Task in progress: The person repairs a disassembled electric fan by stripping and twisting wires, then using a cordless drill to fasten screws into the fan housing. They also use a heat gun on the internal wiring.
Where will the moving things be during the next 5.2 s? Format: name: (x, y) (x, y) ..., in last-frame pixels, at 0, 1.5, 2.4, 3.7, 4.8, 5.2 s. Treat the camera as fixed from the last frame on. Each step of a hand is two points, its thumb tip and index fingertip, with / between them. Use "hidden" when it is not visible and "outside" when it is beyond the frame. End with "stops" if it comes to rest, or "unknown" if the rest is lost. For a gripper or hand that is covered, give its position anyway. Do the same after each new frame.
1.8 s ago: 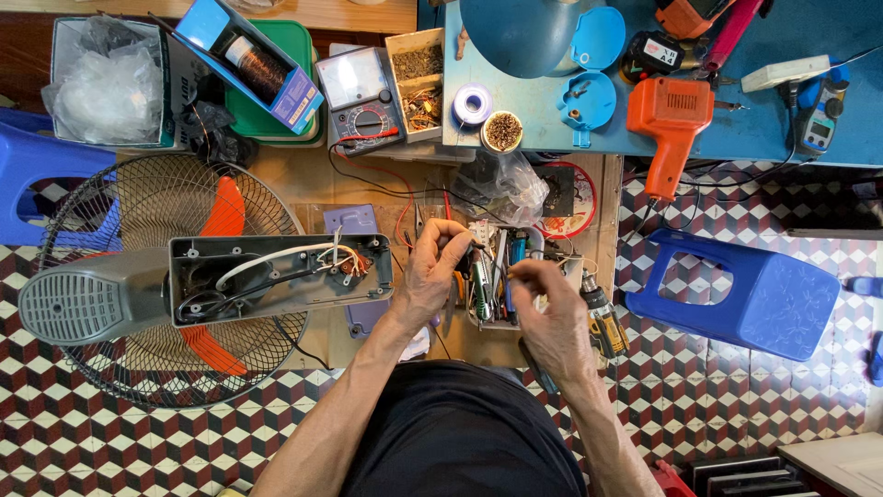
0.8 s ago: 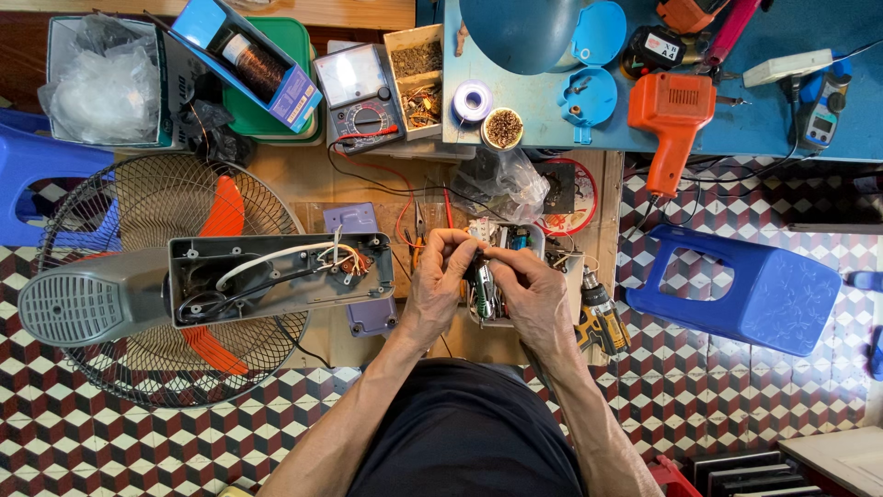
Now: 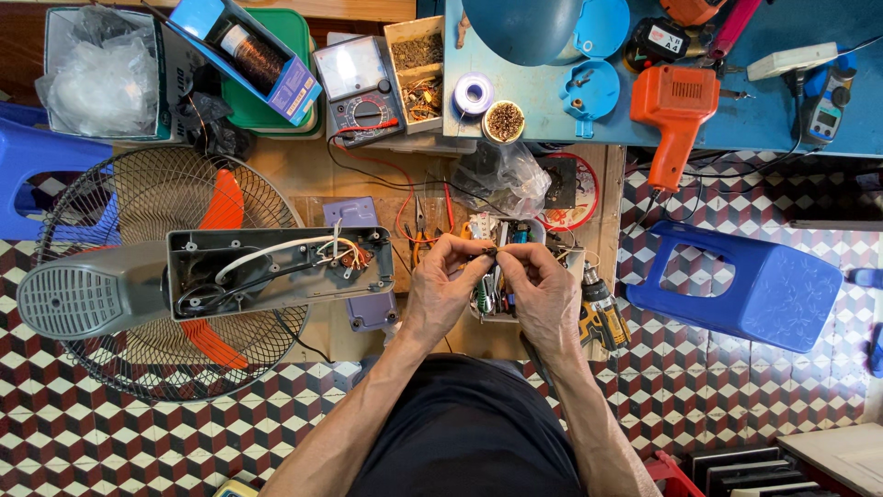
small brown and black rotary switch: (488, 257) (471, 284) (459, 305) (469, 264) (475, 263) (468, 260)
thin black wire: (447, 342) (494, 279) (486, 300) (448, 339) (490, 282) (485, 281)
left hand: (486, 260)/(484, 250) (488, 289)/(486, 276) (470, 309)/(467, 292) (453, 271)/(462, 263) (478, 282)/(474, 253) (470, 279)/(471, 261)
right hand: (504, 257)/(501, 255) (508, 267)/(512, 258) (502, 304)/(511, 285) (486, 294)/(485, 281) (503, 279)/(494, 274) (501, 281)/(490, 277)

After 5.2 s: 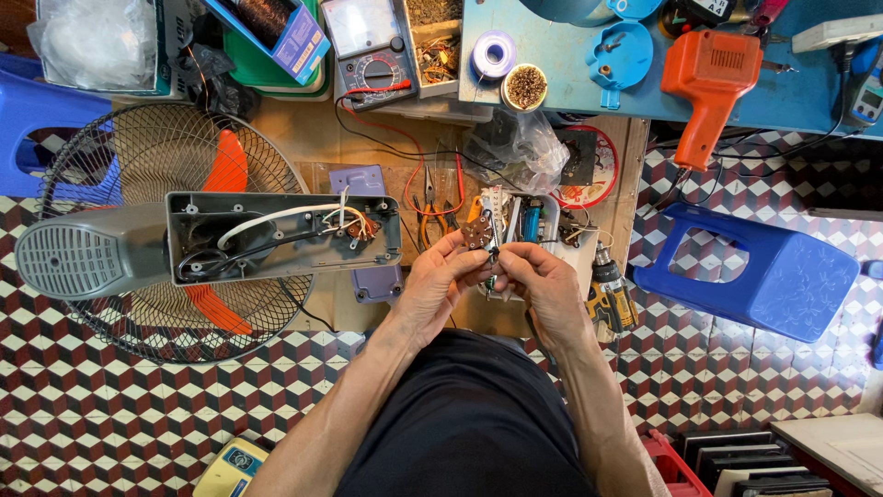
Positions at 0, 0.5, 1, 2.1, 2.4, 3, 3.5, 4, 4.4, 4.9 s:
small brown and black rotary switch: (477, 235) (468, 246) (463, 241) (481, 268) (479, 277) (481, 289) (481, 289) (478, 296) (483, 300) (468, 312)
thin black wire: (494, 257) (450, 315) (450, 315) (451, 317) (453, 319) hidden hidden hidden hidden (492, 302)
left hand: (479, 254)/(480, 236) (473, 262)/(467, 236) (459, 259)/(452, 221) (468, 268)/(470, 255) (473, 269)/(465, 257) (474, 275)/(469, 268) (483, 285)/(487, 266) (481, 297)/(483, 277) (482, 301)/(484, 285) (483, 312)/(480, 300)
right hand: (510, 258)/(499, 253) (491, 268)/(494, 265) (484, 272)/(481, 264) (501, 264)/(494, 259) (493, 273)/(486, 275) (501, 290)/(493, 292) (498, 276)/(492, 274) (495, 286)/(504, 307) (508, 284)/(521, 303) (507, 294)/(512, 306)

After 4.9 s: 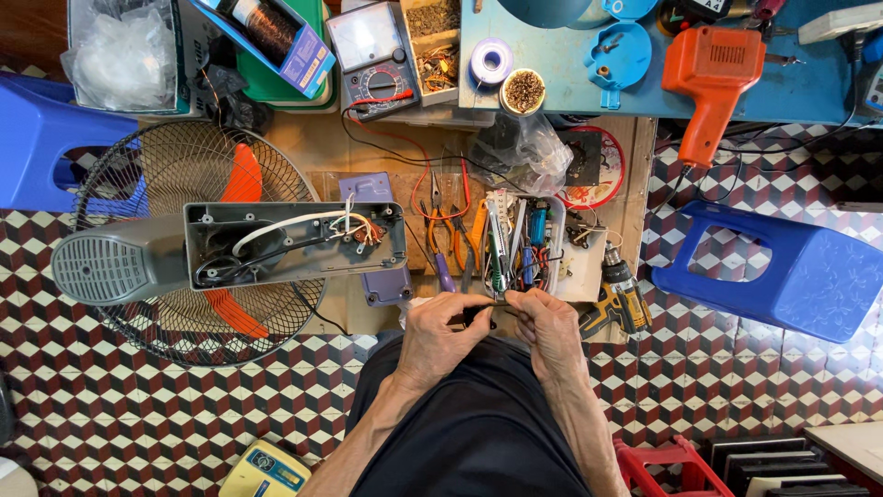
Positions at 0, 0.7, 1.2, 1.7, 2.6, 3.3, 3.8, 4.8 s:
small brown and black rotary switch: (476, 315) (464, 282) (449, 270) (443, 264) (438, 269) (452, 267) (456, 275) (460, 279)
thin black wire: (499, 304) (488, 296) (472, 297) (453, 313) (461, 266) (475, 267) (481, 266) (484, 267)
left hand: (490, 314)/(487, 302) (468, 303)/(466, 283) (455, 316)/(445, 288) (429, 269)/(436, 255) (429, 267)/(435, 235) (453, 275)/(458, 249) (458, 284)/(464, 257) (462, 284)/(467, 259)
right hand: (515, 296)/(521, 308) (510, 279)/(498, 311) (475, 259)/(460, 258) (466, 268)/(458, 252) (482, 252)/(480, 247) (481, 244)/(486, 237) (485, 243)/(486, 238) (489, 240)/(493, 236)

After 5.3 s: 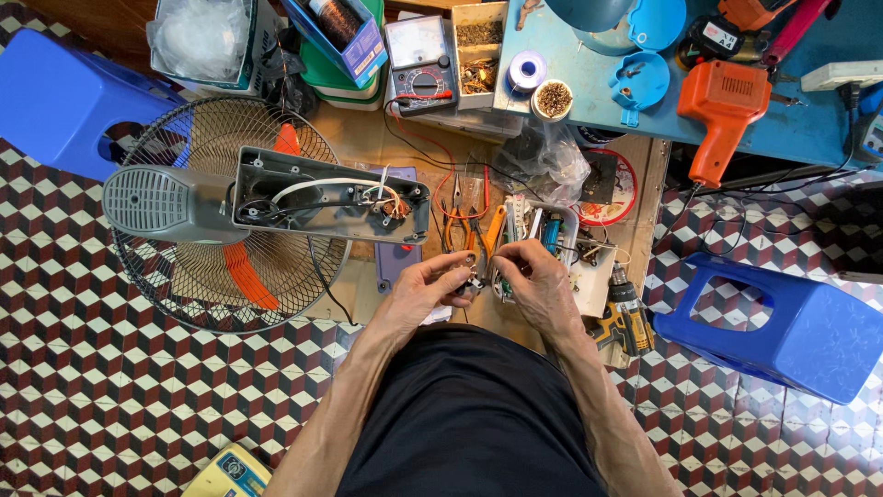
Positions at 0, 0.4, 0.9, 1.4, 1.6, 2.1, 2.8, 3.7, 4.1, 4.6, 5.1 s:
small brown and black rotary switch: (470, 283) (476, 286) (465, 271) (463, 273) (466, 274) (474, 279) (474, 288) (490, 261) (491, 263) (490, 263) (506, 231)
thin black wire: (490, 273) (497, 269) (485, 270) (464, 310) stops
left hand: (462, 272)/(470, 257) (471, 283)/(480, 268) (457, 262)/(465, 243) (450, 259)/(466, 254) (455, 257)/(471, 259) (467, 267)/(471, 253) (469, 273)/(467, 266) (494, 271)/(495, 243) (495, 271)/(493, 251) (494, 269)/(494, 254) (485, 244)/(487, 235)
right hand: (499, 261)/(502, 257) (502, 246)/(506, 242) (499, 260)/(501, 258) (474, 275)/(470, 255) (480, 271)/(481, 262) (487, 268)/(488, 269) (483, 280)/(483, 283) (513, 267)/(507, 268) (514, 268)/(507, 269) (514, 267)/(506, 268) (522, 249)/(513, 242)

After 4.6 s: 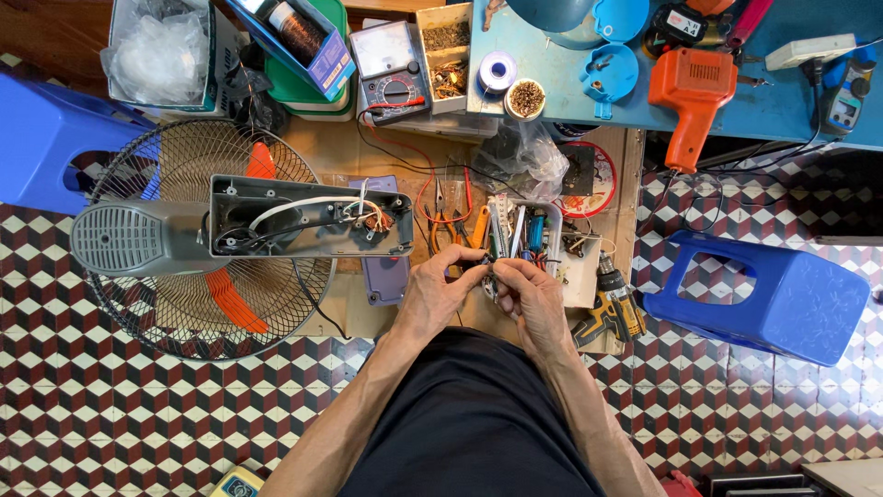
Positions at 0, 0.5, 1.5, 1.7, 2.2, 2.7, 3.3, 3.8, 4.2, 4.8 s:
small brown and black rotary switch: (479, 265) (491, 231) (510, 166) (517, 157) (519, 162) (531, 171) (526, 170) (521, 184) (519, 189) (525, 185)
left hand: (483, 271)/(481, 256) (471, 246)/(473, 237) (496, 182)/(505, 184) (492, 171)/(504, 175) (495, 167)/(504, 171) (504, 167)/(514, 171) (508, 181)/(512, 178) (508, 183)/(517, 180) (505, 185)/(513, 185) (500, 187)/(507, 189)
right hand: (503, 266)/(495, 268) (508, 249)/(499, 242) (506, 200)/(508, 179) (505, 198)/(508, 186) (491, 208)/(488, 212) (563, 182)/(556, 188) (530, 176)/(528, 173) (536, 182)/(522, 177) (535, 180)/(520, 181) (516, 195)/(536, 165)

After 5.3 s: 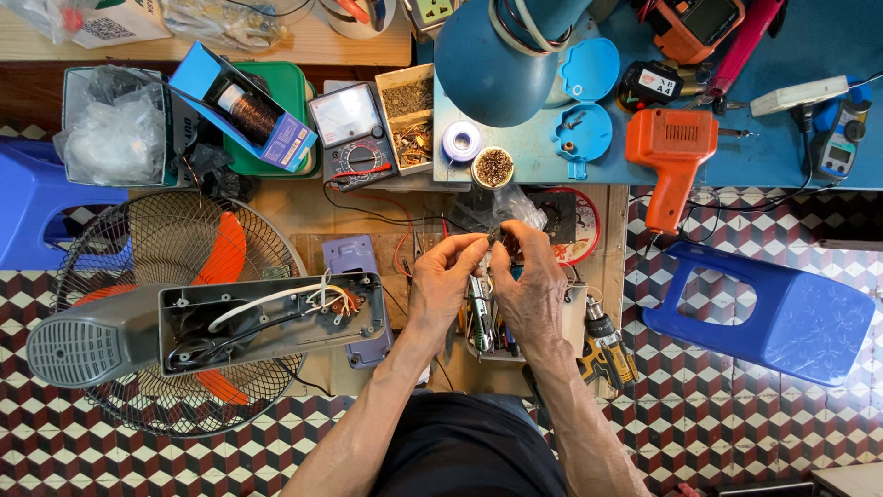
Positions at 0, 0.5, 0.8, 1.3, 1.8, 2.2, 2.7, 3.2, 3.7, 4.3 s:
small brown and black rotary switch: (501, 240) (499, 243) (501, 246) (502, 248) (503, 259) (505, 260) (506, 251) (487, 258) (446, 242) (378, 237)
thin black wire: (446, 376) (446, 377) (446, 376) (446, 376) (445, 376) (445, 378) (447, 376) (444, 374) (472, 291) (450, 294)
left hand: (482, 244)/(490, 241) (479, 248)/(487, 242) (483, 249)/(493, 244) (483, 251)/(492, 249) (486, 264)/(488, 263) (487, 267)/(491, 263) (480, 277)/(486, 260) (479, 268)/(481, 260) (422, 241)/(426, 242) (355, 249)/(364, 248)
right hand: (499, 247)/(508, 225) (494, 248)/(502, 230) (499, 253)/(506, 237) (498, 254)/(507, 239) (501, 266)/(510, 249) (502, 266)/(512, 251) (510, 258)/(519, 245) (486, 279)/(493, 261) (575, 275)/(579, 261) (427, 299)/(429, 295)

